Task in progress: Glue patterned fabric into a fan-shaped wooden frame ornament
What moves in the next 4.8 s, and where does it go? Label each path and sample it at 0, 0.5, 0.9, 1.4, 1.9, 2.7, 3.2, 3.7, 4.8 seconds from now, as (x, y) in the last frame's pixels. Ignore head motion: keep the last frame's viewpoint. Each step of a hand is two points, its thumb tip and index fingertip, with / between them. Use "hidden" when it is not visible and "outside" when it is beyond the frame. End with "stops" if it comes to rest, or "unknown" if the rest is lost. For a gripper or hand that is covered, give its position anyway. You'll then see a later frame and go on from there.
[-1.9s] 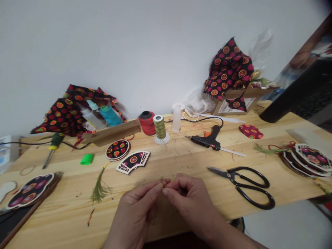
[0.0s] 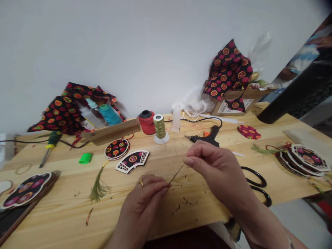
black-handled scissors: (250, 181) (250, 181) (250, 181) (250, 181) (250, 181) (250, 181) (250, 181) (232, 177) (197, 196)
bunch of green thread strands: (175, 176) (167, 185) (171, 208) (164, 215) (159, 201) (157, 204) (156, 209) (163, 197) (161, 198)
left hand: (165, 186)/(171, 184) (166, 192)/(176, 209) (178, 208)/(169, 211) (167, 190)/(168, 196) (163, 185)/(166, 187) (164, 182)/(166, 183) (165, 183)/(166, 183) (163, 182)/(165, 185) (163, 183)/(164, 188)
right hand: (185, 157)/(189, 166) (174, 174)/(172, 185) (173, 213)/(173, 232) outside outside outside outside (235, 179)/(226, 168) (202, 220)/(193, 199)

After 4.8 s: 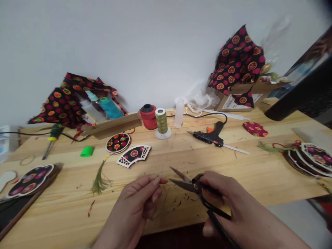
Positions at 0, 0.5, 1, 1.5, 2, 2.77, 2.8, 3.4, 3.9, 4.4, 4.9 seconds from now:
black-handled scissors: (202, 195) (194, 197) (190, 196) (191, 196) (192, 195) (194, 211) (193, 212) (234, 178) (234, 173) stops
bunch of green thread strands: (162, 194) (161, 189) (163, 190) (163, 190) (163, 189) (154, 195) (154, 195) (158, 180) (155, 181) (150, 180) (153, 180)
left hand: (164, 179)/(165, 183) (167, 182)/(165, 195) (166, 184)/(168, 194) (167, 184)/(167, 196) (168, 186)/(168, 195) (160, 175)/(163, 174) (161, 175)/(164, 175) (160, 176)/(159, 176) (157, 174)/(158, 179) (152, 176)/(154, 186) (148, 168)/(149, 174)
right hand: (204, 217)/(194, 195) (187, 218)/(196, 208) (183, 220)/(193, 211) (185, 215)/(199, 214) (187, 214)/(197, 216) (200, 227)/(210, 229) (201, 228)/(211, 228) (239, 186)/(240, 187) (245, 179)/(238, 179) (166, 197)/(150, 167) (173, 182)/(173, 191)

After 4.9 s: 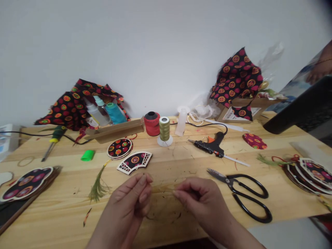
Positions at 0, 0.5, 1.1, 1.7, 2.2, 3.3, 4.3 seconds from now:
bunch of green thread strands: (156, 188) (167, 188) (165, 191) (164, 192) (163, 193) (171, 197) (172, 190)
left hand: (151, 176)/(152, 182) (167, 185)/(168, 193) (169, 187)/(175, 189) (168, 187)/(173, 190) (169, 187)/(170, 190) (177, 199)/(175, 222) (175, 197)/(175, 207)
right hand: (175, 192)/(174, 201) (179, 189)/(174, 196) (173, 194)/(170, 207) (170, 198)/(166, 212) (168, 203)/(164, 208) (169, 191)/(175, 203) (172, 185)/(169, 189)

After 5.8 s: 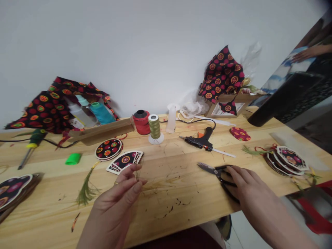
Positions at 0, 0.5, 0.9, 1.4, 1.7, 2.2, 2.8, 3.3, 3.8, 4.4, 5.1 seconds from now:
black-handled scissors: (224, 176) (229, 161) (231, 166) (231, 166) (231, 166) (231, 166) (231, 166) (231, 166) (231, 166) (231, 166) (230, 173)
bunch of green thread strands: (137, 177) (141, 174) (138, 176) (139, 186) (142, 183) (142, 183) (159, 199) (157, 191) (159, 194) (154, 214) (155, 213)
left hand: (142, 179)/(142, 179) (145, 176)/(145, 177) (139, 179)/(142, 176) (140, 179)/(141, 171) (134, 179)/(135, 173) (128, 196)/(129, 198) (143, 179)/(149, 172) (161, 187)/(166, 192) (163, 190)/(162, 197) (159, 188)/(159, 190) (157, 186)/(159, 188)
right hand: (236, 184)/(224, 168) (221, 170)/(209, 161) (145, 178)/(130, 166) (145, 188)/(138, 192) (160, 174)/(159, 179) (168, 164)/(168, 169) (160, 186)/(160, 193) (160, 188)/(161, 195) (166, 178)/(165, 185) (235, 168)/(233, 164) (235, 181)/(228, 173)

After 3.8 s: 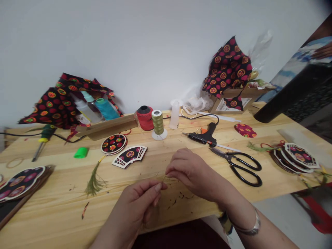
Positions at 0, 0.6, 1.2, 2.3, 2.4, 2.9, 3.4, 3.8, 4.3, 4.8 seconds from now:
black-handled scissors: (236, 162) (235, 162) (234, 169) (189, 194) (190, 194) (190, 194) (196, 211) (229, 190) (232, 174) (231, 174)
bunch of green thread strands: (162, 187) (157, 205) (158, 204) (157, 205) (157, 205) (157, 205) (144, 204) (146, 206) (150, 207) (150, 205)
left hand: (166, 183)/(165, 190) (162, 181)/(163, 184) (160, 180)/(163, 182) (163, 184)/(165, 181) (164, 183)/(168, 182) (162, 183)/(167, 182) (145, 174)/(146, 171) (145, 174)/(145, 171) (150, 177)/(154, 175) (152, 175)/(157, 176)
right hand: (169, 172)/(168, 178) (238, 164)/(237, 160) (239, 176)/(232, 169) (188, 209)/(192, 221) (187, 210)/(192, 219) (187, 213)/(192, 217) (205, 225)/(203, 230) (231, 199)/(235, 198) (238, 181)/(236, 180) (187, 170)/(180, 171)

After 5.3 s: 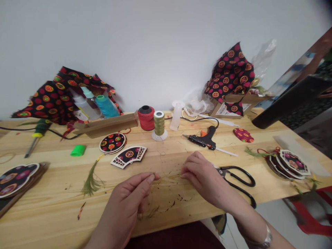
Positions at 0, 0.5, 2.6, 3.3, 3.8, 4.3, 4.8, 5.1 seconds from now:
bunch of green thread strands: (151, 206) (167, 181) (148, 175) (167, 178) (171, 176) (171, 178) stops
left hand: (155, 176)/(157, 176) (166, 177)/(167, 174) (146, 169)/(158, 172) (170, 178)/(175, 185) (173, 177)/(170, 186) (173, 175)/(173, 190) (172, 180)/(175, 191) (172, 179)/(173, 199)
right hand: (184, 172)/(183, 179) (178, 173)/(179, 182) (160, 227)/(158, 228) (168, 178)/(168, 183) (175, 172)/(173, 174) (172, 180)/(174, 185) (169, 181)/(170, 181) (169, 184)/(167, 175)

